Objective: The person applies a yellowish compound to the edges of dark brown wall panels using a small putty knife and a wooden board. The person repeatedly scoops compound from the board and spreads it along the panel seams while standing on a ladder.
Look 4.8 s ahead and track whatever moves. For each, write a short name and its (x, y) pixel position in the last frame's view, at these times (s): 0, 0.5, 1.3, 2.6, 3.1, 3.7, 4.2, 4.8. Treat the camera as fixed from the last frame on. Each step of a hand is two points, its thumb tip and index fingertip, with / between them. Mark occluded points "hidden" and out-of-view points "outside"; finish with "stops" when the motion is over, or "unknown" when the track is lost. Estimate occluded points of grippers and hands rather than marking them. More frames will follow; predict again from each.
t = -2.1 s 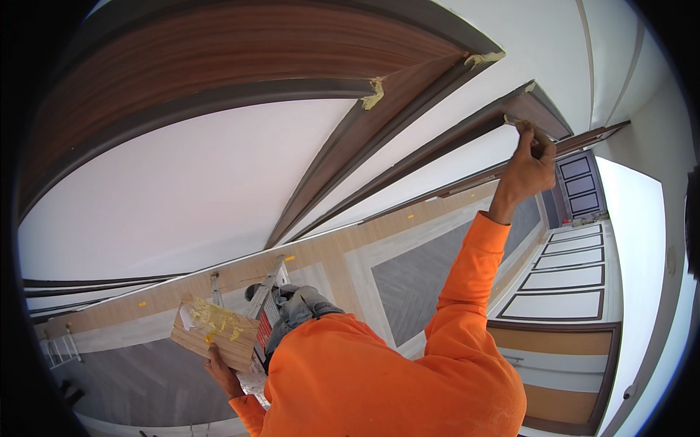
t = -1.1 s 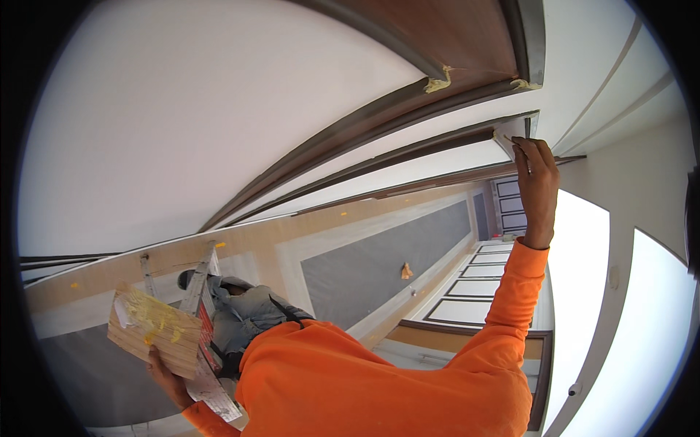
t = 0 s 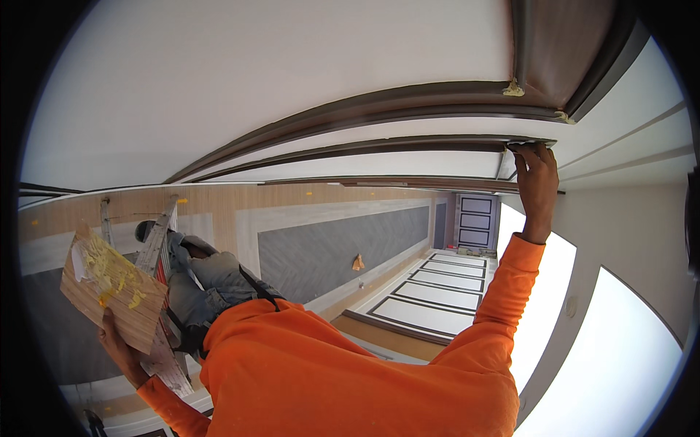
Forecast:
wooden board with yellow putty: (113, 290) (112, 289) (112, 287) (100, 282) (105, 284) (109, 303) (120, 314) (116, 315)
small flat putty scraper: (514, 147) (512, 152) (513, 147) (492, 163) (506, 175) (276, 245) (147, 244) (132, 269)
left hand: (104, 310)/(113, 304) (104, 309)/(113, 305) (104, 309)/(112, 304) (94, 302)/(100, 281) (100, 304)/(105, 283) (113, 360)/(108, 331) (132, 370)/(122, 336) (133, 372)/(122, 339)
right hand: (520, 156)/(518, 146) (520, 161)/(517, 152) (520, 156)/(515, 146) (491, 171)/(493, 166) (507, 182)/(509, 175) (292, 253)/(303, 223) (161, 263)/(144, 228) (168, 284)/(141, 274)

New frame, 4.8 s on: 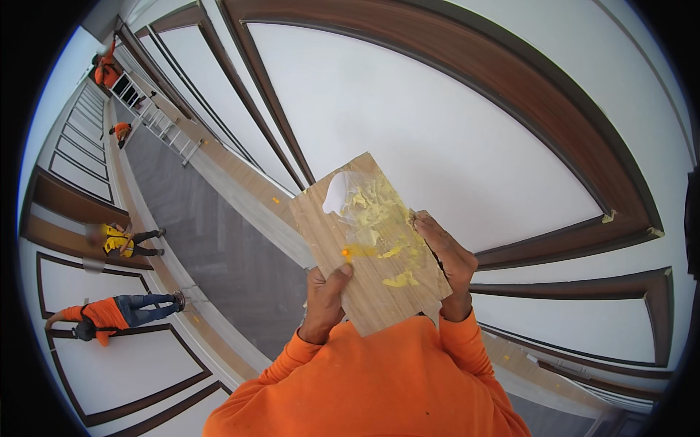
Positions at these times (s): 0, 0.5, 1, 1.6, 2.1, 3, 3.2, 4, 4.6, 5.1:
wooden board with yellow putty: (370, 243) (364, 241) (378, 258) (375, 259) (346, 233) (330, 250) (331, 251) (327, 254) stops
small flat putty scraper: (415, 220) (448, 219) (439, 208) (444, 230) (578, 285) (667, 290) (667, 289) (663, 288) (662, 291) (664, 285)
left hand: (345, 266)/(355, 256) (335, 269)/(346, 257) (343, 272)/(357, 266) (339, 272)/(355, 260) (322, 242)/(331, 232) (316, 252)/(330, 256) (317, 253)/(329, 256) (313, 255)/(324, 259) (310, 257)/(321, 261) (308, 256)/(318, 259)
right hand: (419, 241)/(420, 221) (449, 233)/(449, 211) (443, 201)/(434, 182) (454, 221)/(452, 204) (592, 289)/(605, 260) (668, 313)/(671, 293) (668, 311)/(669, 290) (662, 303)/(662, 287) stops

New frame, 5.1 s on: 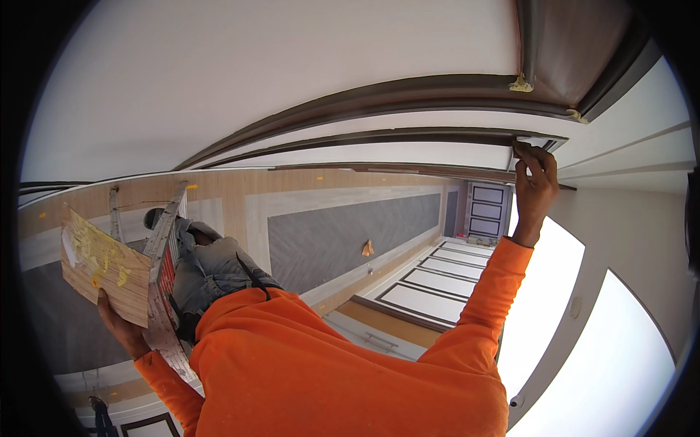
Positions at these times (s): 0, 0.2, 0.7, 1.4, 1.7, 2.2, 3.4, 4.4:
wooden board with yellow putty: (105, 265) (104, 270) (94, 260) (88, 273) (85, 261) (99, 276) (104, 390) (112, 379)
small flat putty scraper: (520, 146) (519, 157) (502, 158) (500, 164) (499, 172) (455, 206) (102, 355) (101, 346)
left hand: (100, 293)/(107, 277) (99, 293)/(107, 278) (93, 286)/(95, 262) (87, 298)/(90, 271) (82, 285)/(87, 258) (99, 307)/(102, 285) (114, 353)/(107, 360) (104, 347)/(104, 353)
right hand: (523, 162)/(521, 148) (522, 169)/(523, 156) (499, 166)/(503, 167) (494, 171)/(502, 168) (501, 187)/(496, 172) (459, 218)/(454, 201) (107, 354)/(98, 348) (58, 225)/(57, 229)

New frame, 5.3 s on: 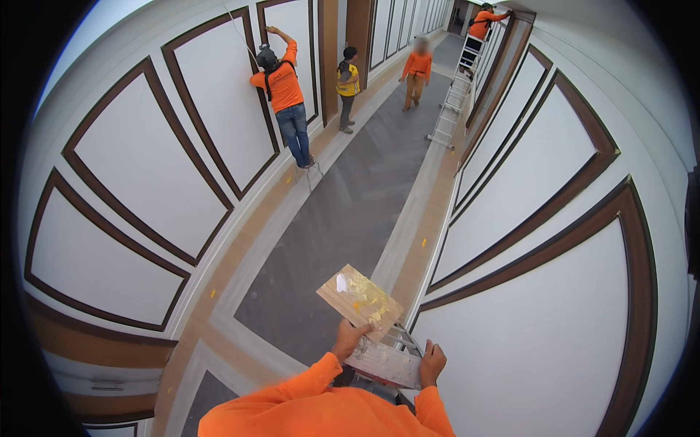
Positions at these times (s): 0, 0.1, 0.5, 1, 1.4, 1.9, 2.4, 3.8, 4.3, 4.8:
small flat putty scraper: (375, 321) (376, 320) (376, 322) (376, 320) (373, 318) (365, 311) (364, 311) (368, 327) hidden hidden
left hand: (372, 326)/(366, 315) (373, 325)/(367, 314) (373, 327)/(366, 316) (372, 325)/(368, 313) (367, 322)/(365, 310) (360, 317)/(357, 302) (360, 318)/(356, 301) (363, 334)/(362, 310) (362, 333)/(360, 308) (364, 326)/(357, 298)
right hand: (430, 343)/(430, 352) (430, 344)/(430, 353) (434, 345)/(434, 344) (426, 345)/(429, 352) (421, 343)/(424, 352) (420, 340)/(422, 346) (418, 342)/(421, 346) (418, 347)/(422, 355) (407, 353)/(417, 354) (415, 351)/(424, 346)

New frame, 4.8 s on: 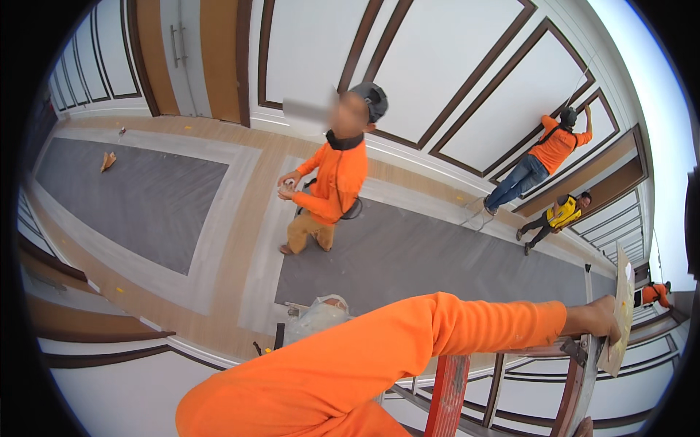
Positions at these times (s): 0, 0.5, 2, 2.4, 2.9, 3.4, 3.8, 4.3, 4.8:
wooden board with yellow putty: (620, 311) (615, 310) (258, 263) (301, 257) (270, 274) (273, 278) (242, 282) (246, 249) (286, 228)
small flat putty scraper: hidden hidden (257, 277) (298, 271) (269, 286) (272, 289) (242, 292) (242, 257) hidden
aluminium stepladder with a red step: (448, 393) (448, 393) (448, 393) (448, 393) (448, 393) (448, 393) (448, 393) (448, 393) (389, 354)
left hand: (612, 343)/(611, 314) (611, 333)/(613, 321) (255, 280)/(255, 266) (291, 274)/(296, 258) (264, 291)/(268, 276) (263, 291)/(268, 280) (237, 295)/(243, 283) (235, 259)/(242, 251) (266, 238)/(272, 236)
right hand: (585, 425)/(573, 432) outside/(531, 435) (446, 381)/(480, 376) (441, 372)/(476, 371) (439, 364)/(482, 367) (454, 362)/(484, 366) (474, 351)/(505, 354) (380, 356)/(406, 377) (312, 333)/(332, 337)

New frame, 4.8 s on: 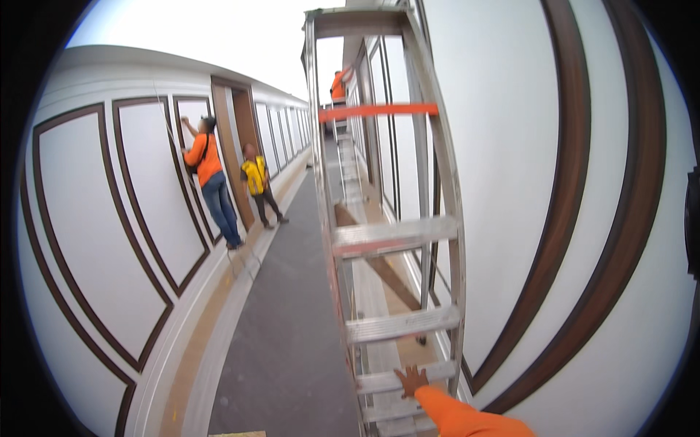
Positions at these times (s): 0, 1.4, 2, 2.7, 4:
wooden board with yellow putty: (238, 434) outside outside outside outside
aluminium stepladder with a red step: (399, 295) (403, 324) (404, 321) (407, 310) (432, 290)
right hand: (400, 394)/(396, 368) (405, 395)/(395, 378) (418, 390)/(404, 376) (427, 388)/(412, 374) (481, 434)/(491, 432)

